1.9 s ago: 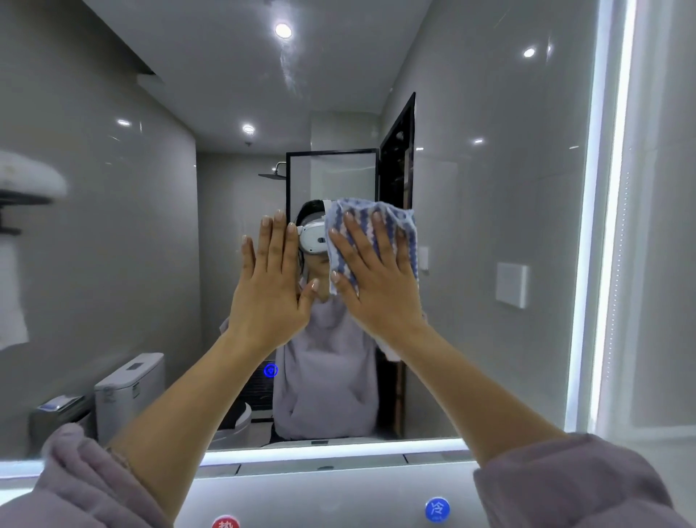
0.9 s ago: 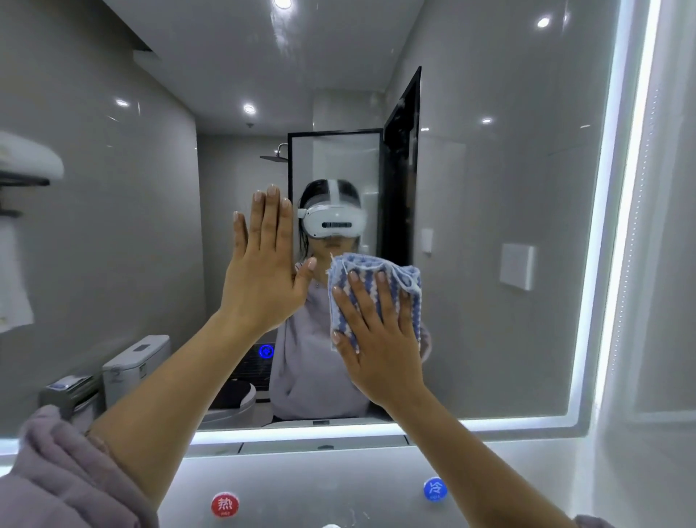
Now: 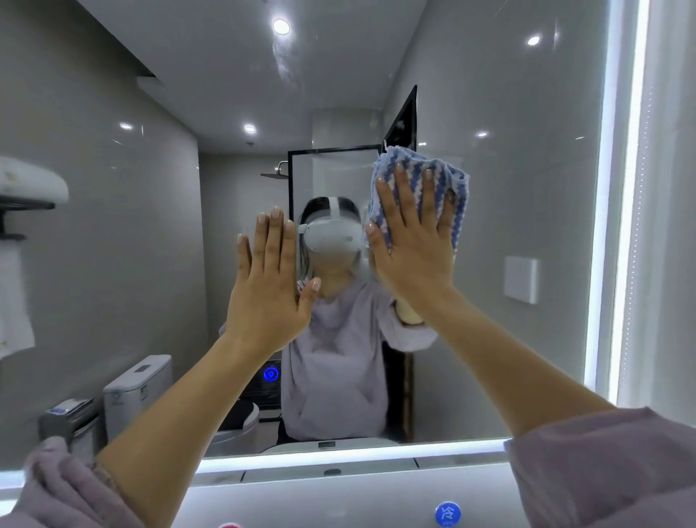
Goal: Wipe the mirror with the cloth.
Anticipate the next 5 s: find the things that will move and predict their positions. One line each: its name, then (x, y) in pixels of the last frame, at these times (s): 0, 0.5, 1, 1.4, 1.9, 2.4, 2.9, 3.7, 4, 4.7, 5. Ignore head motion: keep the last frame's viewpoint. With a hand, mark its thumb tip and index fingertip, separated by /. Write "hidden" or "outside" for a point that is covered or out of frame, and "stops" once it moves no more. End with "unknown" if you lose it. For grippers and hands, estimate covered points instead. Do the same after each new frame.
blue and white striped cloth: (419, 200) (342, 181) (392, 178) (525, 179) (556, 186) (405, 205) (428, 209) (563, 207) (453, 155) (325, 139) (425, 116)
right hand: (372, 221)/(388, 175) (301, 209)/(307, 158) (355, 209)/(360, 162) (482, 203)/(494, 158) (510, 201)/(532, 160) (362, 229)/(376, 180) (395, 234)/(396, 192) (520, 207)/(550, 176) (411, 166)/(437, 122) (296, 172)/(290, 121) (389, 138)/(397, 93)

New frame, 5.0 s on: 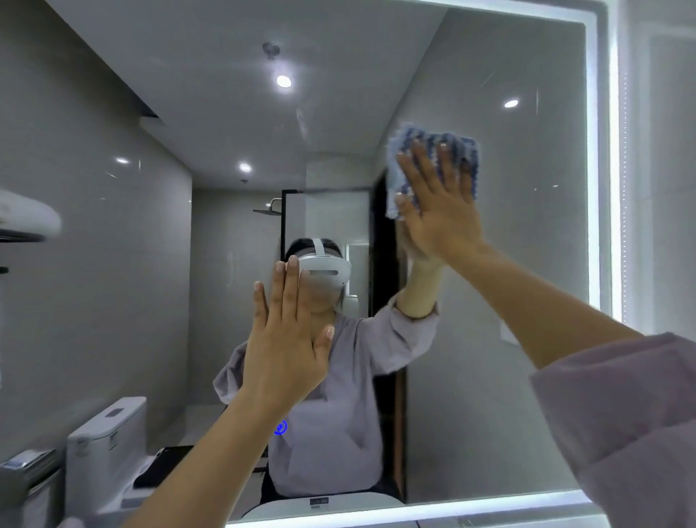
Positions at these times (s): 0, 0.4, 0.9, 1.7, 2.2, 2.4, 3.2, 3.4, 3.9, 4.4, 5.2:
blue and white striped cloth: (433, 176) (543, 194) (412, 176) (369, 194) (529, 204) (538, 210) (354, 245) (355, 246) (464, 217) (554, 198) (289, 173)
right hand: (400, 194)/(407, 154) (506, 199)/(525, 166) (370, 188)/(396, 146) (340, 220)/(340, 178) (491, 213)/(511, 180) (503, 214)/(523, 183) (316, 277)/(320, 227) (326, 279)/(323, 233) (427, 238)/(432, 197) (516, 194)/(541, 167) (256, 205)/(254, 154)

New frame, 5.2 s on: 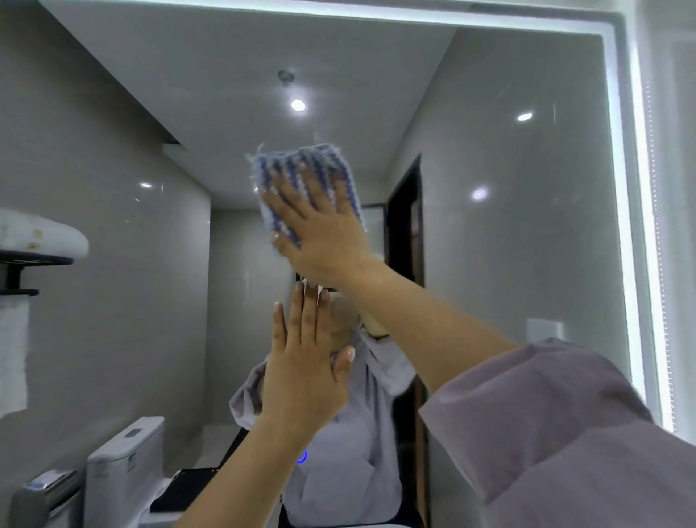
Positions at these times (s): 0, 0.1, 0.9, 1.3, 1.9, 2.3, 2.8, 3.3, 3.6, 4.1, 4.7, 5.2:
blue and white striped cloth: (307, 194) (289, 202) (501, 155) (486, 154) (287, 180) (322, 158) (476, 140) (421, 146) (307, 179) (368, 164) (558, 181) (592, 204)
right hand: (274, 225)/(272, 176) (263, 238)/(252, 192) (463, 171)/(473, 133) (439, 162)/(467, 124) (254, 206)/(248, 151) (291, 183)/(283, 139) (438, 153)/(449, 114) (380, 157)/(402, 109) (273, 206)/(271, 153) (342, 192)/(332, 150) (520, 192)/(530, 156) (555, 203)/(574, 172)

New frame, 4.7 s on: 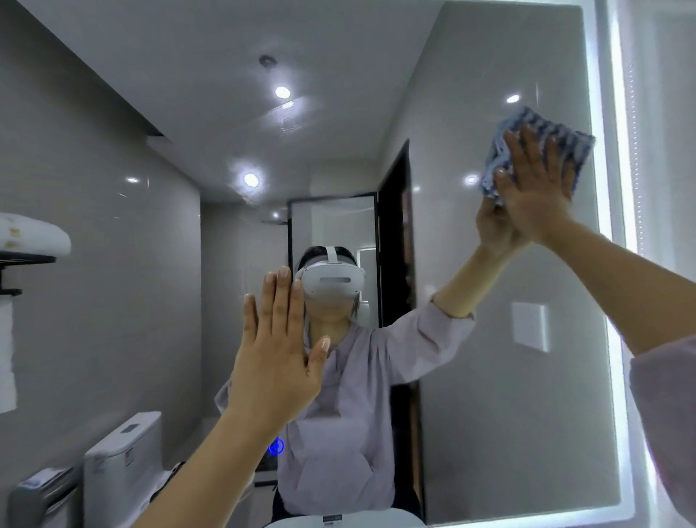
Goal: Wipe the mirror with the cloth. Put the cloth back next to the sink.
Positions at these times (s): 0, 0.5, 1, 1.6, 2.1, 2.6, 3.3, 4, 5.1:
blue and white striped cloth: (536, 161) (571, 183) (543, 228) (414, 280) (421, 298) (421, 412) outside hidden hidden
left hand: (324, 337)/(293, 282) (323, 335)/(292, 280) (321, 333)/(293, 280) (322, 332)/(290, 278) (324, 332)/(289, 277) (367, 425)/(323, 367) outside unknown
right hand: (498, 173)/(509, 136) (534, 184)/(554, 151) (489, 238)/(528, 198) (365, 322)/(381, 262) (388, 327)/(392, 280) (421, 385)/(411, 379) outside outside unknown

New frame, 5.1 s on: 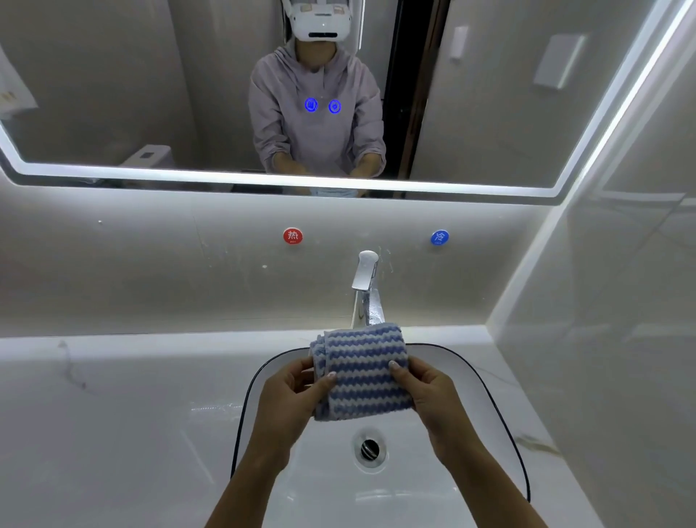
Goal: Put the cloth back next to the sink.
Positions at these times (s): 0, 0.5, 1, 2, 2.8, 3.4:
blue and white striped cloth: (361, 371) (460, 350) (515, 330) (481, 358) (480, 364) (477, 366)
left hand: (333, 375)/(327, 358) (437, 350)/(434, 328) (494, 328)/(491, 320) (464, 356)/(462, 356) (476, 362)/(453, 345) (482, 370)/(458, 357)
right hand: (390, 362)/(383, 356) (483, 342)/(477, 331) (532, 322)/(528, 314) (494, 356)/(489, 356) (492, 368)/(494, 350) (491, 366)/(490, 359)

